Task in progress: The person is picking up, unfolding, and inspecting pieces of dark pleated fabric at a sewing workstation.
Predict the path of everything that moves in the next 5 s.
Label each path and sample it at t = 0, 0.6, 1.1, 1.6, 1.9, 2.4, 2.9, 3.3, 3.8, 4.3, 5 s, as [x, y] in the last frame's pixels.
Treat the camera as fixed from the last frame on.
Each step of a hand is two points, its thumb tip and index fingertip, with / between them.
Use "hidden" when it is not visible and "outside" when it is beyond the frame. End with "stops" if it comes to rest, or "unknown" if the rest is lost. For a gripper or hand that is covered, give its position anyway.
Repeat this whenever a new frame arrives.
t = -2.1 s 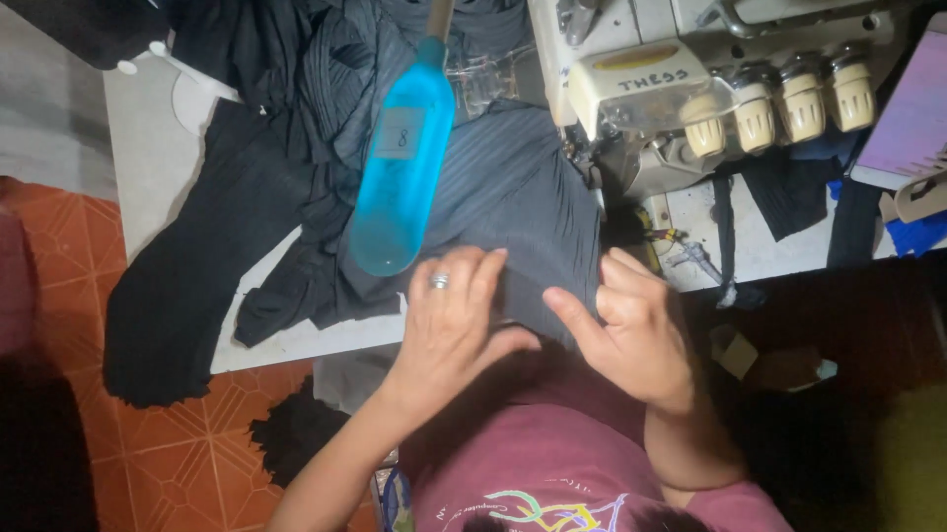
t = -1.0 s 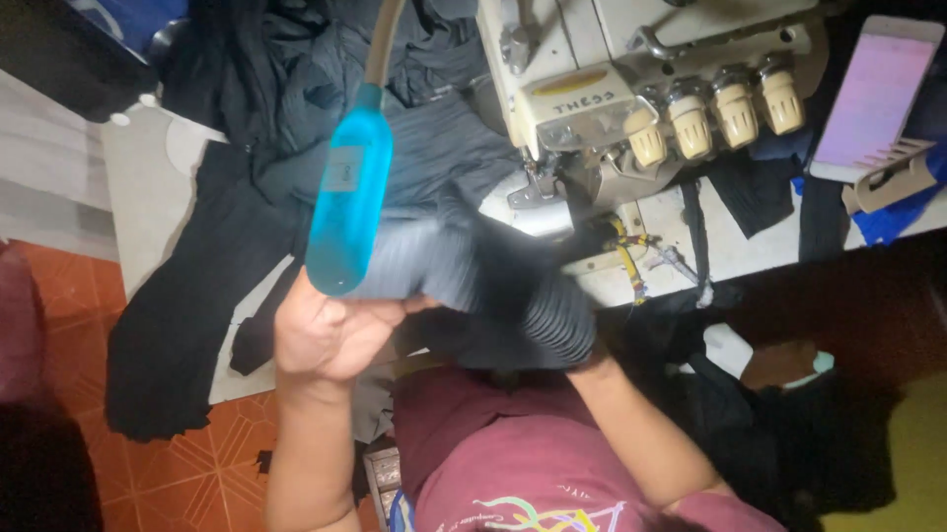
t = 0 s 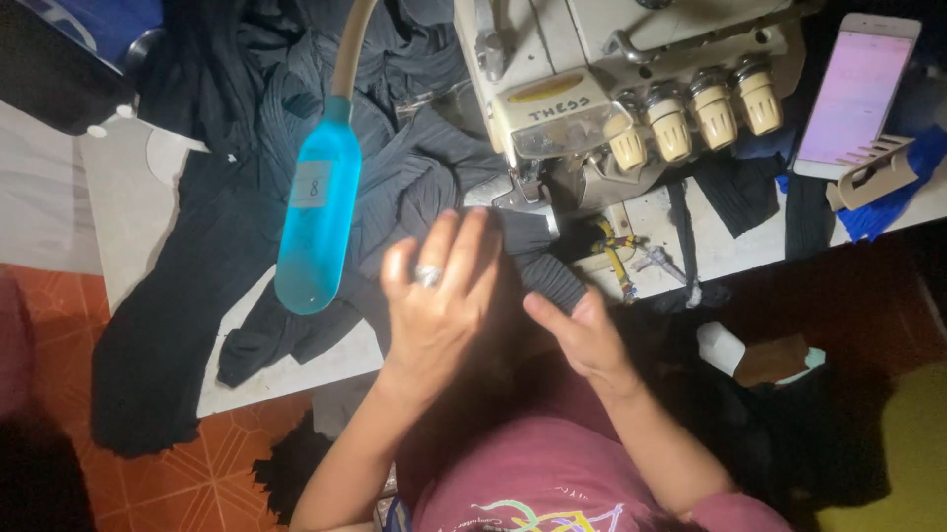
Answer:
dark gray pleated garment: [414, 207] [429, 264] [409, 257] [414, 261] [418, 261] [424, 254] [437, 213] [422, 190] [415, 182] stops
small dark fabric piece: hidden hidden hidden hidden [180, 264] [202, 246] [489, 344] [519, 258] [515, 254] [518, 250] [522, 232]
left hand: [490, 259]/[502, 240] [287, 253]/[314, 256] [242, 283]/[222, 275] [232, 273]/[219, 280] [130, 257]/[125, 254] [177, 258]/[170, 220] [492, 315]/[500, 297] [512, 221]/[486, 232] [499, 224]/[477, 235] [493, 205]/[476, 217] [505, 182]/[505, 180]
right hand: [528, 297]/[524, 270] [538, 265]/[531, 265] [542, 259]/[534, 259] [543, 262]/[536, 262] [545, 267]/[533, 253] [542, 266]/[529, 252] [547, 276]/[540, 261] [563, 234]/[537, 235] [535, 276]/[530, 279] [550, 272]/[543, 293] [551, 253]/[544, 268]

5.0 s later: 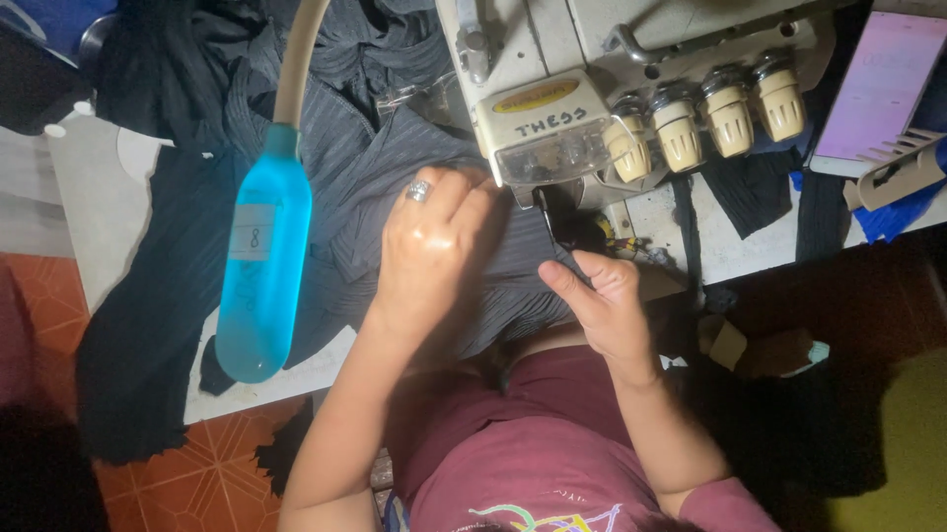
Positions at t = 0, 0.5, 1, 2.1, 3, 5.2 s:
dark gray pleated garment: [385, 192] [400, 203] [396, 205] [398, 198] [386, 187] [389, 229]
left hand: [490, 193]/[490, 189] [508, 275]/[536, 253] [546, 316]/[558, 298] [501, 286]/[518, 268] [466, 246]/[414, 171] [317, 348]/[337, 311]
right hand: [542, 264]/[535, 280] [553, 277]/[536, 273] [542, 297]/[529, 291] [531, 266]/[529, 293] [596, 270]/[598, 324] [853, 415]/[853, 419]

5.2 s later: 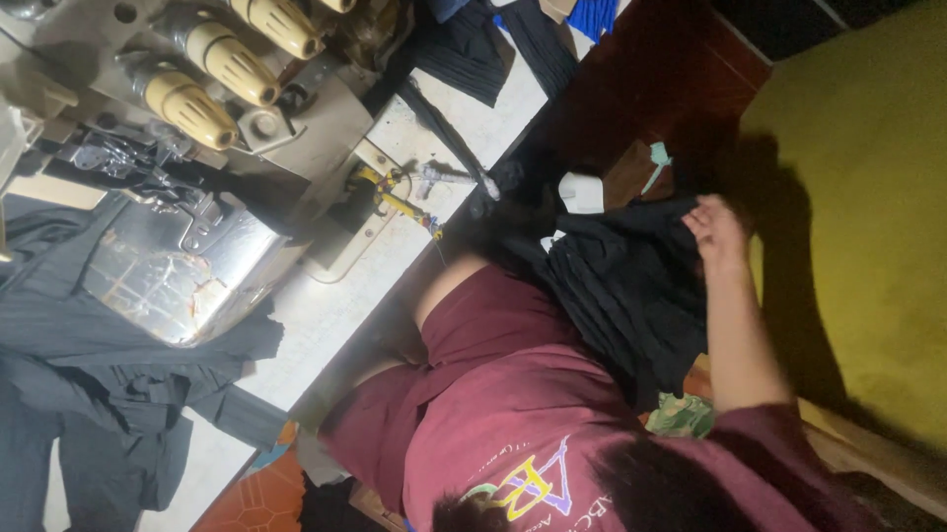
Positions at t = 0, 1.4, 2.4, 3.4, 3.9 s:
dark gray pleated garment: [629, 288] outside outside [84, 365] [117, 332]
left hand: [88, 522]/[92, 468] outside [135, 467]/[136, 461] outside outside
right hand: [701, 198]/[704, 201] [245, 366]/[222, 322] [259, 411]/[255, 377] [267, 320]/[240, 312] [316, 292]/[307, 286]

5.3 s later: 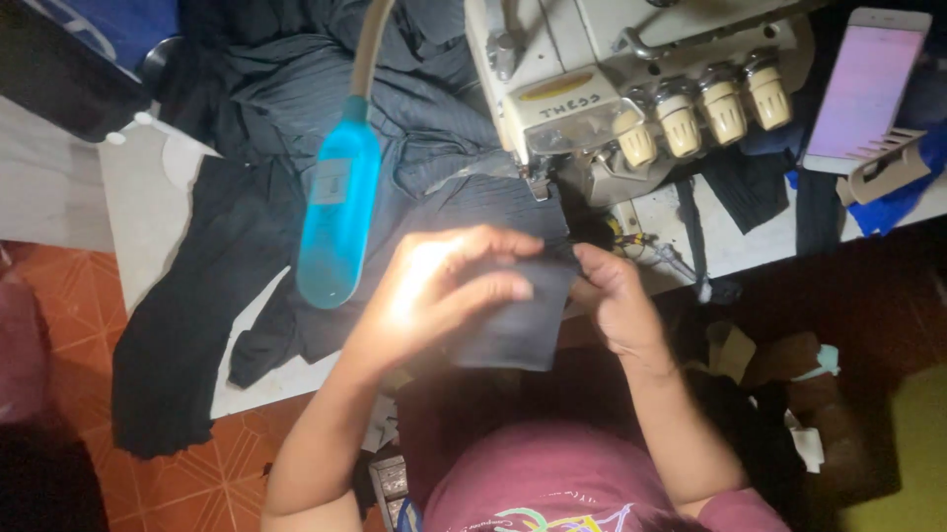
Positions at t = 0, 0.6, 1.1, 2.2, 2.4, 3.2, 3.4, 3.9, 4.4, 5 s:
dark gray pleated garment: [422, 185] [411, 171] [393, 154] [413, 189] [414, 187] [413, 185] [413, 184] [417, 180] [418, 183] [407, 172]
small dark fabric piece: [511, 313] [534, 254] [527, 256] [512, 242] [505, 241] [504, 246] [504, 246] [507, 243] [502, 240] hidden
left hand: [527, 289]/[537, 249] [530, 207]/[518, 214] [524, 203]/[504, 218] [529, 254]/[550, 231] [561, 294]/[572, 280] [535, 268]/[549, 260] [539, 276]/[560, 260] [562, 290]/[576, 273] [544, 294]/[554, 274] [488, 221]/[514, 199]
right hand: [550, 277]/[546, 266] [550, 257]/[540, 250] [545, 274]/[529, 279] [560, 295]/[558, 282] [549, 281]/[544, 281] [554, 289]/[553, 279] [553, 290]/[546, 278] [562, 281]/[553, 273] [568, 271]/[564, 299] [546, 210]/[556, 265]

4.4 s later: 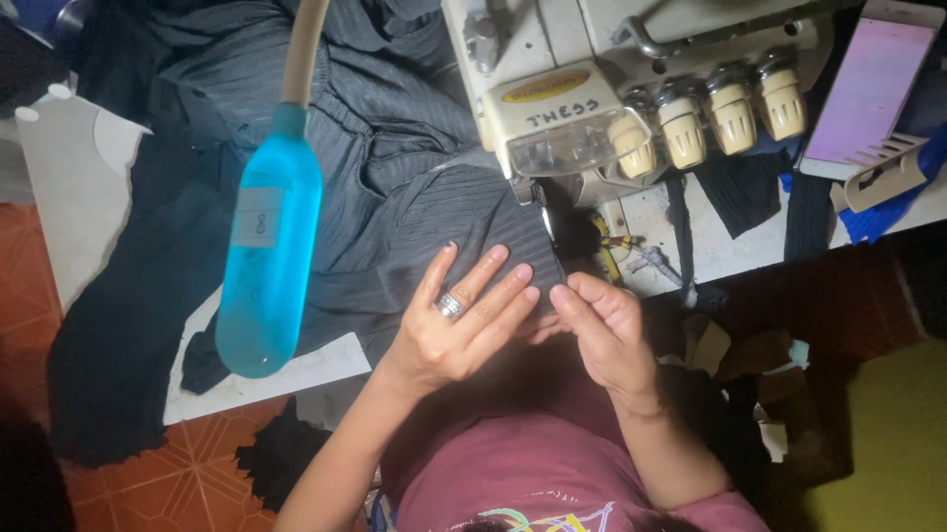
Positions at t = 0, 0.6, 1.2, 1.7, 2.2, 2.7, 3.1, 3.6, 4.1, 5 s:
dark gray pleated garment: [385, 185] [372, 171] [371, 185] [401, 221] [403, 239] [388, 202] [384, 185] [399, 187] [399, 231] [395, 236]
left hand: [526, 316]/[537, 294] [465, 229]/[495, 205] [451, 278]/[383, 190] [461, 399]/[411, 335] [364, 325]/[414, 304] [518, 340]/[557, 303] [484, 274]/[496, 215] [501, 270]/[469, 217] [172, 240]/[138, 221] [98, 234]/[52, 227]
right hand: [552, 286]/[547, 316] [530, 215]/[539, 276] [476, 310]/[478, 280] [465, 329]/[456, 329] [555, 293]/[493, 309] [527, 315]/[513, 257] [513, 308]/[499, 290] [540, 261]/[532, 258] [530, 273]/[523, 261] [529, 277]/[522, 254]

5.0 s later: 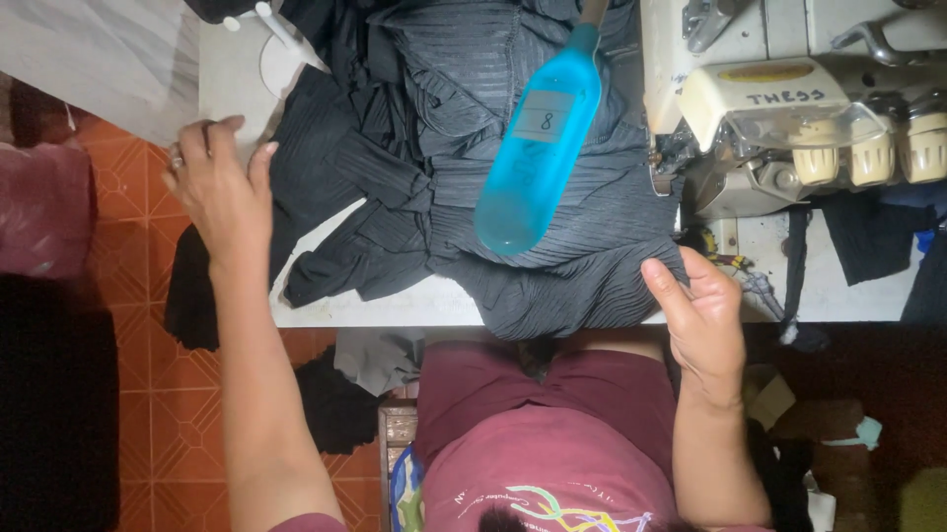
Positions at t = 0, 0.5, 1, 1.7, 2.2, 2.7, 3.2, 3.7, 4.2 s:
dark gray pleated garment: [525, 199] [533, 195] [543, 131] [551, 123] [547, 122] [556, 136] [556, 131] [548, 134] [538, 133]
small dark fabric piece: hidden [310, 172] [647, 260] [632, 241] [645, 227] [639, 213] hidden hidden hidden
left hand: [270, 139]/[239, 124] [282, 139]/[281, 138] [653, 210]/[635, 210] [651, 189]/[633, 197] [656, 162]/[647, 159] [652, 251]/[669, 242] [660, 275]/[676, 266] [655, 283]/[668, 267] [611, 218]/[644, 201]
right hand: [649, 265]/[644, 242] [663, 258]/[652, 250] [661, 269]/[656, 255] [631, 268]/[634, 270] [651, 258]/[657, 271] [692, 253]/[678, 254] [653, 273]/[651, 257] [669, 260]/[642, 266] [672, 209]/[657, 263]

